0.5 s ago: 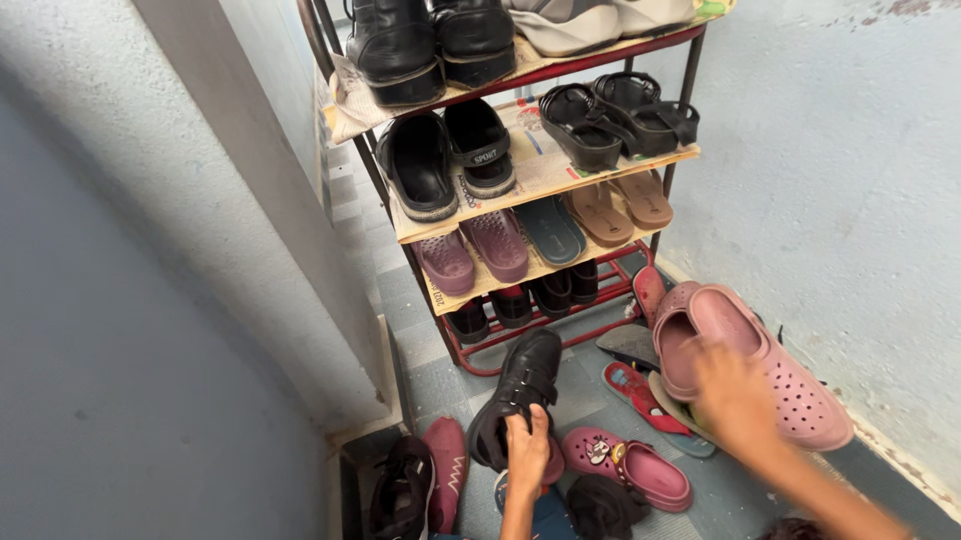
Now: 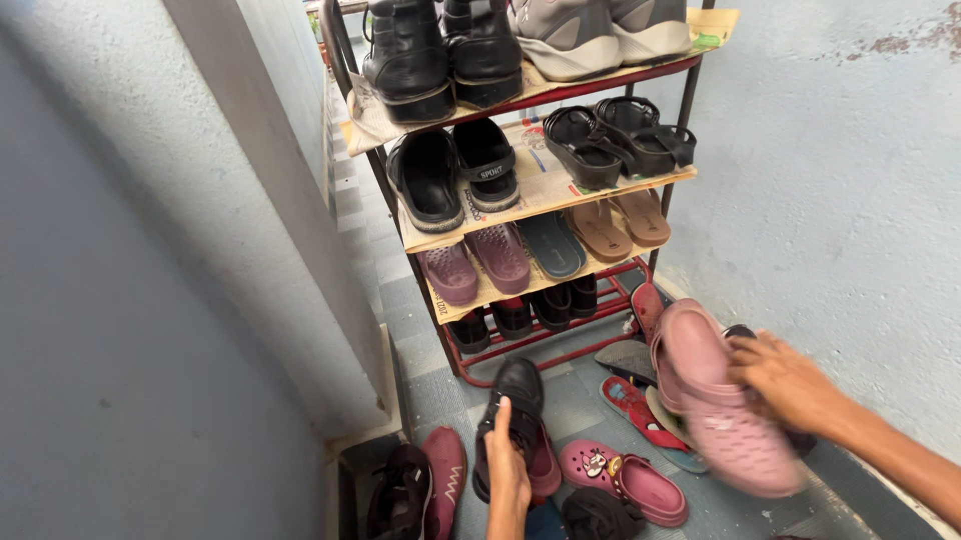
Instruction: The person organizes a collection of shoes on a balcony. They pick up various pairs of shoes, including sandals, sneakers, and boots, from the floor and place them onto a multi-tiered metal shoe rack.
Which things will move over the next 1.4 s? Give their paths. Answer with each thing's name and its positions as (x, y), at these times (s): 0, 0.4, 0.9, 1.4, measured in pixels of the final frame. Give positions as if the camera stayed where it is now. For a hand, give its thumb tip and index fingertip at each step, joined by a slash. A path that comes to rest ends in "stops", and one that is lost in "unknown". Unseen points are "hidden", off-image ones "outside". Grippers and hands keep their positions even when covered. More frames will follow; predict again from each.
black velcro school shoe: (510, 420) (434, 399) (465, 395) (524, 394)
dusty pink clog: (728, 413) (549, 424) (505, 441) (465, 456)
black sneaker with white sole: (742, 336) (742, 336) (742, 336) (780, 390)
left hand: (501, 402)/(515, 399) (453, 416)/(444, 402) (440, 422)/(457, 401) (486, 413)/(510, 393)
right hand: (750, 402)/(725, 375) (543, 425)/(559, 407) (580, 431)/(576, 414) (728, 449)/(746, 433)

